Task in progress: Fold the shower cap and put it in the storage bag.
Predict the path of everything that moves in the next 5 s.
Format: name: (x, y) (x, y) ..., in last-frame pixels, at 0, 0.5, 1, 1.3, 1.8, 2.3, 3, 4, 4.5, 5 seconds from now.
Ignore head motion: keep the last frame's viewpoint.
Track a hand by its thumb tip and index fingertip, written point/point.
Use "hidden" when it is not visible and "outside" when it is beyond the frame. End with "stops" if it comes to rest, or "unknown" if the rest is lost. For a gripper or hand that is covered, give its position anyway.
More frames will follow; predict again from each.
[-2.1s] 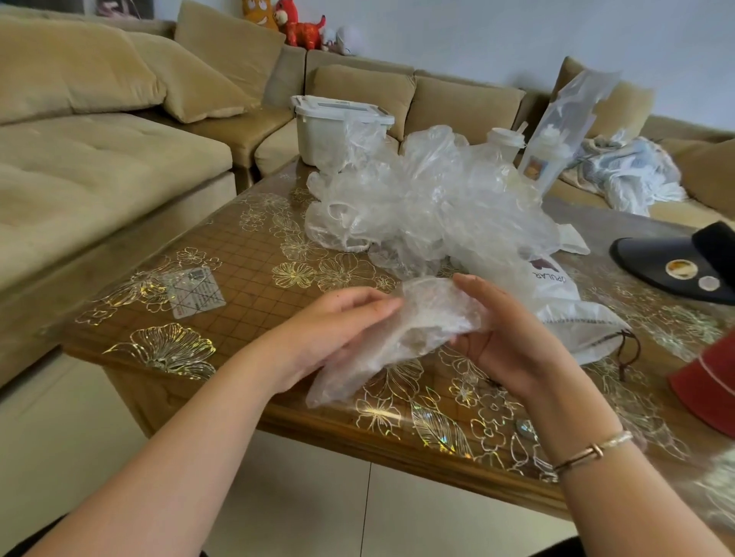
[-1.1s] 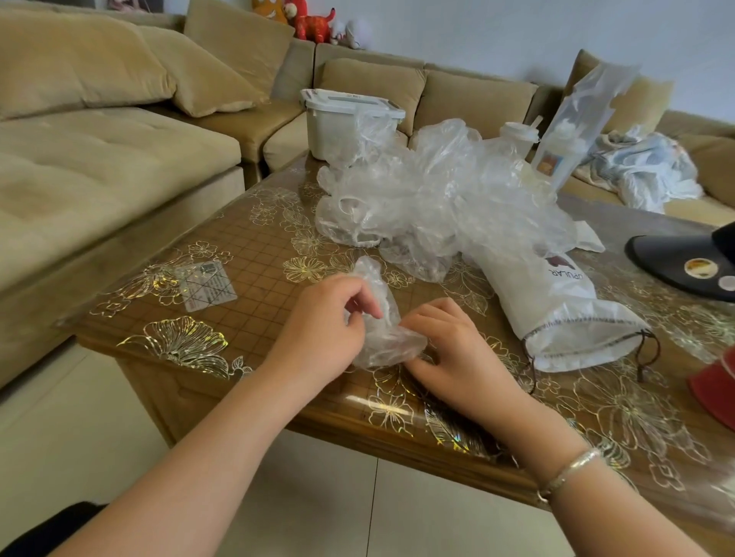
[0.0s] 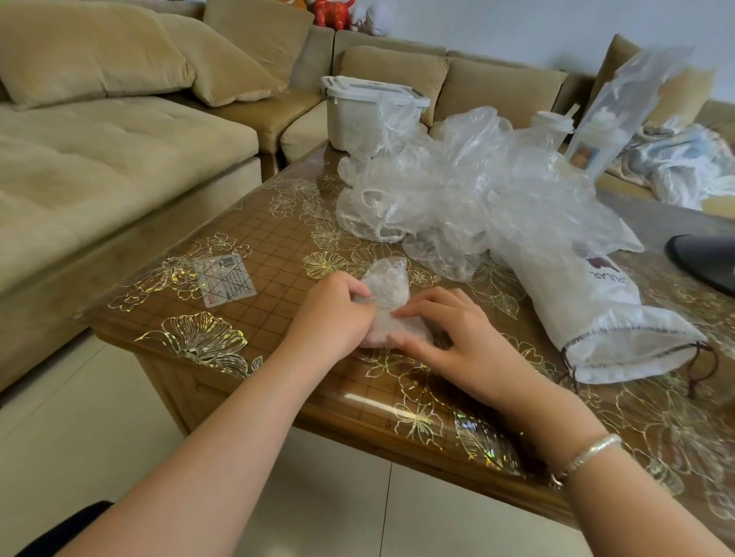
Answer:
clear plastic shower cap: (389, 306) (407, 328) (413, 332) (403, 330) (529, 302) (688, 351) hidden hidden hidden hidden
clear plastic shower cap: hidden hidden hidden hidden hidden hidden hidden hidden (566, 224) (485, 303)
white drawstring storage bag: (594, 302) (594, 302) (594, 302) (594, 302) (594, 302) (591, 298) (579, 293) (638, 307) stops
left hand: (372, 297)/(375, 285) (431, 313)/(406, 302) (413, 313)/(409, 277) (400, 323)/(384, 282) (509, 289)/(500, 265) (613, 346)/(594, 321) (594, 347)/(600, 356) (506, 298)/(516, 303) (454, 277)/(451, 260) (439, 261)/(443, 262)
right hand: (393, 338)/(389, 318) (419, 338)/(416, 342) (409, 306)/(417, 307) (398, 312)/(411, 316) (550, 306)/(570, 258) (700, 367)/(680, 357) (592, 348)/(607, 332) (583, 292)/(569, 275) (542, 268)/(521, 248) (541, 268)/(531, 241)

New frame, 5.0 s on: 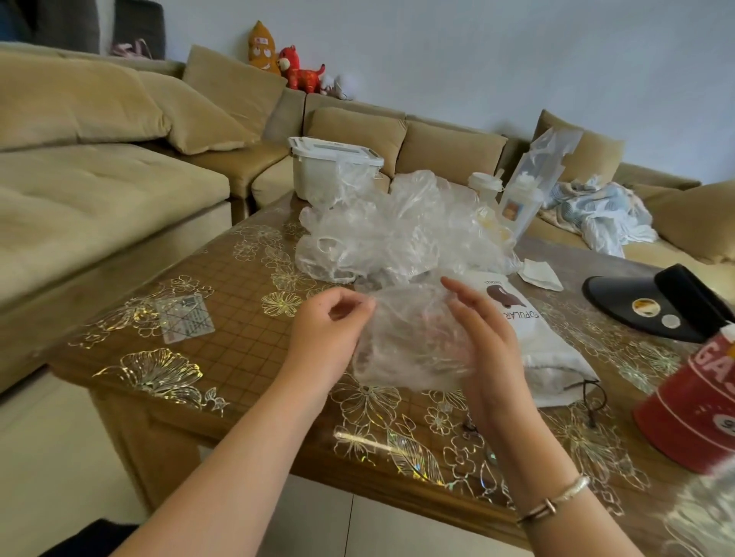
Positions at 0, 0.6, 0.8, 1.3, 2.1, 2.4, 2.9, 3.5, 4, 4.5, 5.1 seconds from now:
clear plastic shower cap: (413, 335) (386, 312) (394, 323) (410, 343) (410, 341) (411, 378) (376, 353) (373, 366) (379, 367) (382, 348) (369, 362)
left hand: (371, 300)/(375, 301) (367, 330)/(353, 313) (375, 296)/(380, 295) (395, 328)/(396, 327) (343, 300)/(343, 305) (362, 264)/(366, 281) (362, 281)/(352, 292) (334, 314)/(293, 299) (348, 375)/(349, 362) (336, 344)/(338, 358) (319, 326)/(301, 332)
right hand: (452, 305)/(445, 283) (388, 333)/(387, 322) (415, 322)/(414, 337) (418, 323)/(414, 332) (471, 314)/(451, 317) (434, 320)/(417, 327) (423, 318)/(396, 333) (420, 323)/(432, 318) (395, 425)/(388, 381) (438, 350)/(437, 371) (420, 340)/(437, 343)

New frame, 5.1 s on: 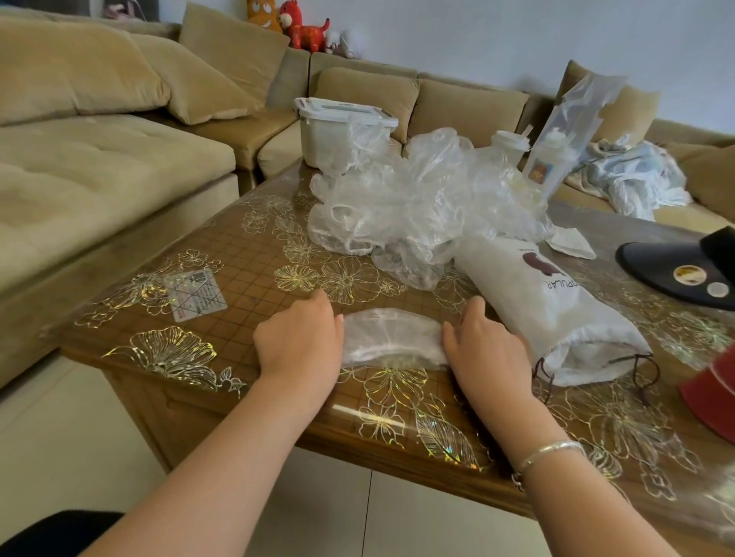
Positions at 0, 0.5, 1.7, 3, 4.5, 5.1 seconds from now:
clear plastic shower cap: (392, 338) (425, 325) (372, 326) (365, 312) (378, 327) (474, 325)
left hand: (337, 300)/(319, 307) (413, 272)/(395, 259) (339, 312)/(366, 276) (355, 316)/(347, 301) (374, 314)/(364, 286) (477, 305)/(457, 281)
right hand: (446, 314)/(465, 317) (461, 293)/(444, 308) (395, 367)/(388, 352) (378, 361)/(365, 323) (381, 319)/(388, 320) (492, 306)/(518, 277)

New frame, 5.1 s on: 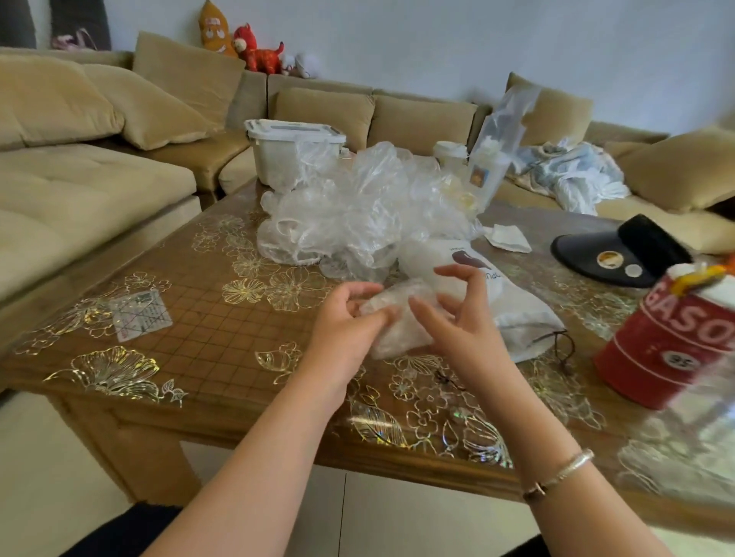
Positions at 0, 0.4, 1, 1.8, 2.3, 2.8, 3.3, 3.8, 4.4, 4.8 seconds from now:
clear plastic shower cap: (400, 318) (548, 327) (494, 334) hidden hidden hidden hidden hidden hidden hidden
clear plastic shower cap: hidden hidden hidden hidden (357, 267) (339, 265) (330, 265) (361, 299) (380, 317) (343, 360)
white drawstring storage bag: (494, 296) (480, 296) (471, 285) (470, 296) (480, 298) stops
left hand: (401, 300)/(385, 280) (498, 341)/(475, 317) (476, 314)/(471, 321) (465, 338)/(458, 341) (362, 298)/(368, 298) (284, 280)/(294, 282) (330, 272)/(313, 250) (352, 288)/(350, 283) (304, 291)/(311, 288) (359, 310)/(352, 326)
right hand: (412, 299)/(434, 272) (558, 324)/(561, 325) (494, 344)/(482, 309) (520, 347)/(490, 337) (417, 300)/(396, 304) (350, 266)/(352, 250) (356, 258)/(333, 255) (365, 294)/(364, 299) (425, 283)/(401, 285) (367, 291)/(360, 300)

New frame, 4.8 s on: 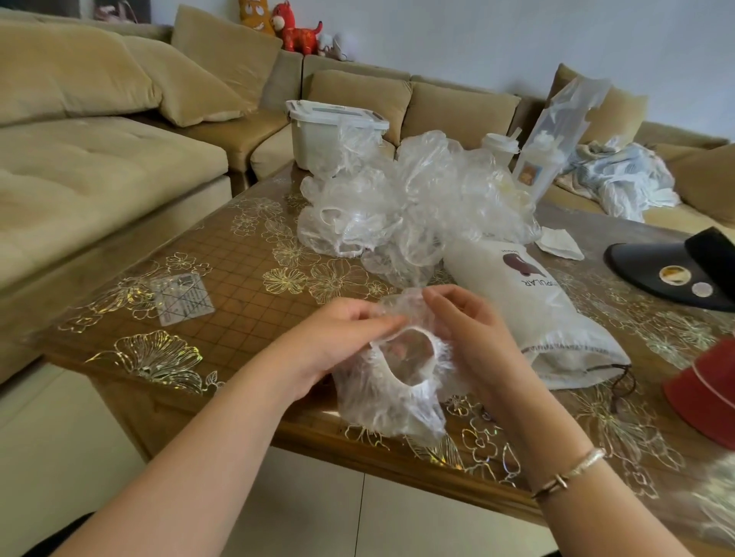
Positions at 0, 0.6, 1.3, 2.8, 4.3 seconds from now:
clear plastic shower cap: (395, 368) (377, 331) (387, 320) (377, 329) (388, 323)
left hand: (414, 314)/(404, 330) (398, 276)/(390, 265) (346, 266)/(319, 288) (383, 356)/(368, 300) (357, 292)/(365, 267)
right hand: (422, 293)/(411, 302) (400, 293)/(376, 310) (444, 278)/(450, 297) (402, 382)/(396, 317) (419, 310)/(434, 305)

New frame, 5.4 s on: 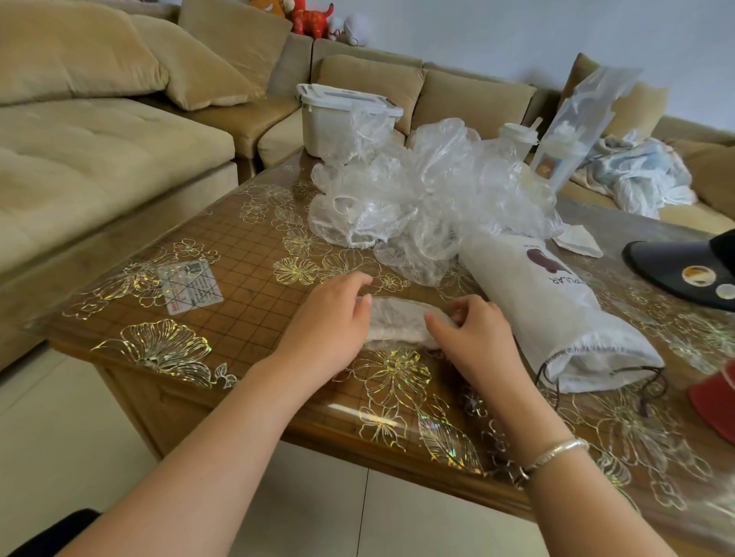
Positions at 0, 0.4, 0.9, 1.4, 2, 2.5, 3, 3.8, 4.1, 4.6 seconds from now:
clear plastic shower cap: (399, 322) (410, 302) (390, 318) (376, 308) (383, 310) (378, 307) (377, 314) (381, 314) (386, 316) (383, 297)
left hand: (370, 292)/(374, 270) (397, 270)/(389, 263) (395, 302)/(389, 265) (356, 297)/(343, 243) (395, 285)/(379, 302) (350, 299)/(355, 295) (358, 304)/(363, 303) (371, 289)/(367, 246) (381, 311)/(375, 281) (383, 278)/(361, 256)
right hand: (428, 312)/(447, 304) (428, 291)/(417, 285) (451, 270)/(440, 261) (410, 345)/(395, 320) (395, 311)/(410, 346) (398, 318)/(394, 310) (378, 353)/(375, 315) (393, 304)/(397, 289) (383, 306)/(392, 298) (401, 286)/(405, 289)

